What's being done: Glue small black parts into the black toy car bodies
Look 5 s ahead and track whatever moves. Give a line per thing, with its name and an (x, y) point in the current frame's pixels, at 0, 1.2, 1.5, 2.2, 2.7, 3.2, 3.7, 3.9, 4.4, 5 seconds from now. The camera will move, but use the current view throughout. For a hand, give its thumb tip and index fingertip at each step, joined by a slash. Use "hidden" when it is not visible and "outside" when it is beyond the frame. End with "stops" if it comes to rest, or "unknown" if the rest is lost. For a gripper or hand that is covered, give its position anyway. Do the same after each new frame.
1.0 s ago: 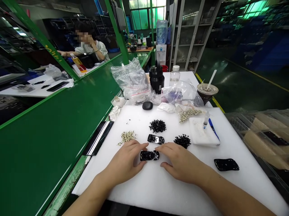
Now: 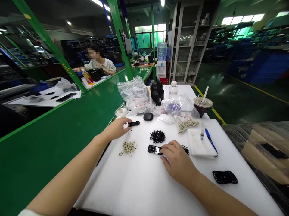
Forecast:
black toy car body: (155, 150) (154, 169) (154, 169) (162, 172) (164, 171) (164, 173) (164, 173) (164, 171) (162, 173) (162, 172)
clear glue syringe: (202, 133) (200, 130) (200, 129) (180, 152) (186, 154) (180, 155) (181, 155) (184, 153) (181, 156) (180, 158)
left hand: (132, 129)/(132, 124) (126, 145)/(126, 147) (126, 159)/(127, 161) (156, 179)/(155, 152) (161, 175)/(160, 150) (161, 177)/(161, 152) stops
right hand: (164, 156)/(159, 154) (200, 127)/(207, 117) (196, 128)/(194, 126) (192, 136)/(180, 167) (194, 137)/(186, 168) (188, 137)/(180, 168) (187, 137)/(180, 167) (189, 136)/(182, 166) (184, 138)/(182, 169) (182, 138)/(180, 169)

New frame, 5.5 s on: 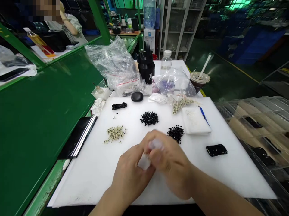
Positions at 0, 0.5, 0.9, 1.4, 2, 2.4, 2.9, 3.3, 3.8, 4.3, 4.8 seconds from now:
clear glue syringe: (154, 147) (197, 112) stops
left hand: (150, 157)/(152, 151) (121, 162)/(126, 149) (120, 157)/(124, 148) (122, 154)/(128, 151) (119, 156)/(121, 155) (126, 160)/(127, 159) (131, 164)/(130, 164) (134, 161)/(137, 159) (137, 160)/(140, 159) (141, 161)/(143, 161) (140, 161)/(142, 159)
right hand: (153, 148)/(153, 157) (199, 106)/(203, 102) (160, 172)/(152, 156) (161, 168)/(150, 156) (161, 166)/(151, 157) (160, 167)/(152, 159) (160, 167)/(154, 160) (159, 166)/(154, 160) (159, 165)/(155, 160) (160, 164)/(154, 159) (160, 163)/(153, 158)

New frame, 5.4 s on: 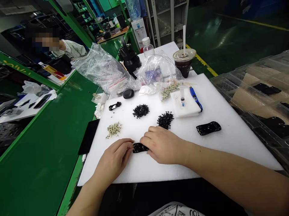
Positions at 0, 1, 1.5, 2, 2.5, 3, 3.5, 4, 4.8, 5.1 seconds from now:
black toy car body: (141, 148) (139, 148) (139, 148) (139, 148) (139, 148) (139, 148) (140, 148) (116, 122) (111, 105) (111, 106)
left hand: (131, 149)/(134, 149) (131, 149)/(133, 147) (130, 150)/(132, 147) (132, 157)/(135, 148) (131, 156)/(134, 149) (131, 156)/(135, 148) (133, 154)/(133, 137) (114, 128)/(115, 122) (111, 107)/(109, 106) (112, 108)/(110, 106)
right hand: (149, 149)/(144, 145) (145, 148)/(143, 145) (146, 149)/(142, 145) (146, 150)/(142, 147) (145, 151)/(142, 147) (145, 151)/(142, 147) (146, 151)/(141, 146) (144, 150)/(138, 143) (146, 150)/(141, 145) (146, 150)/(142, 145)

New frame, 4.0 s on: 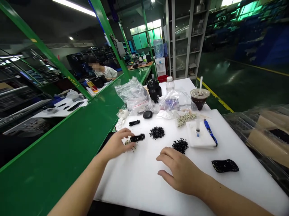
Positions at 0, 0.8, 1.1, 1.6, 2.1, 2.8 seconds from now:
black toy car body: (137, 138) (134, 121) stops
black toy car body: (225, 166) (225, 166) (225, 166) (225, 166) (218, 163) (212, 161)
left hand: (135, 143)/(136, 137) (133, 123)/(131, 121) (133, 124)/(132, 121) (128, 142)/(129, 138) (133, 150)/(133, 140) (133, 149)/(135, 147)
right hand: (162, 172)/(156, 163) (163, 172)/(158, 166) (163, 173)/(159, 167) (164, 174)/(162, 171) (215, 165)/(202, 159) (220, 168)/(208, 159)

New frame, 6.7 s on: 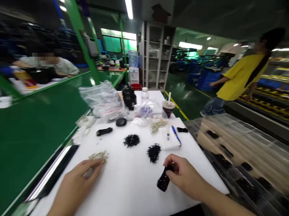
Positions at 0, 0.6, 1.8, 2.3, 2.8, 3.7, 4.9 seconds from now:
black toy car body: (165, 178) (151, 185) (151, 185) (152, 185) (151, 186) (151, 185) (155, 184)
clear glue syringe: (168, 133) (168, 133) (159, 159) (155, 161) (154, 164) (154, 164) (179, 132)
left hand: (102, 166)/(102, 163) (101, 168)/(101, 166) (136, 183)/(142, 178) (145, 190)/(145, 180) (144, 190)/(144, 182) (145, 189)/(145, 182) (146, 190)/(149, 175)
right hand: (169, 172)/(166, 166) (169, 126)/(171, 121) (157, 149)/(160, 172) (155, 147)/(157, 172) (151, 151)/(155, 174) (150, 152)/(156, 173) (175, 128)/(174, 139)

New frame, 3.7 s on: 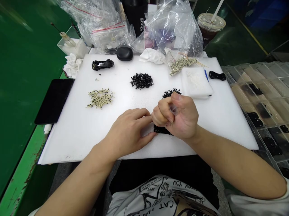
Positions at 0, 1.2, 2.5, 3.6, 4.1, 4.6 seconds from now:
black toy car body: (163, 129) (167, 128) (158, 129) hidden (153, 120) (153, 120)
clear glue syringe: (173, 108) (278, 39) (179, 116) (166, 124) (208, 75) (209, 71)
left hand: (155, 131)/(155, 125) (156, 132)/(160, 120) (156, 131)/(156, 127) (154, 130)/(152, 131) (135, 111)/(141, 106) (127, 112)/(130, 107)
right hand: (173, 88)/(176, 120) (274, 20)/(230, 68) (184, 95)/(179, 129) (162, 118)/(163, 138) (211, 56)/(206, 66) (173, 112)/(172, 115)

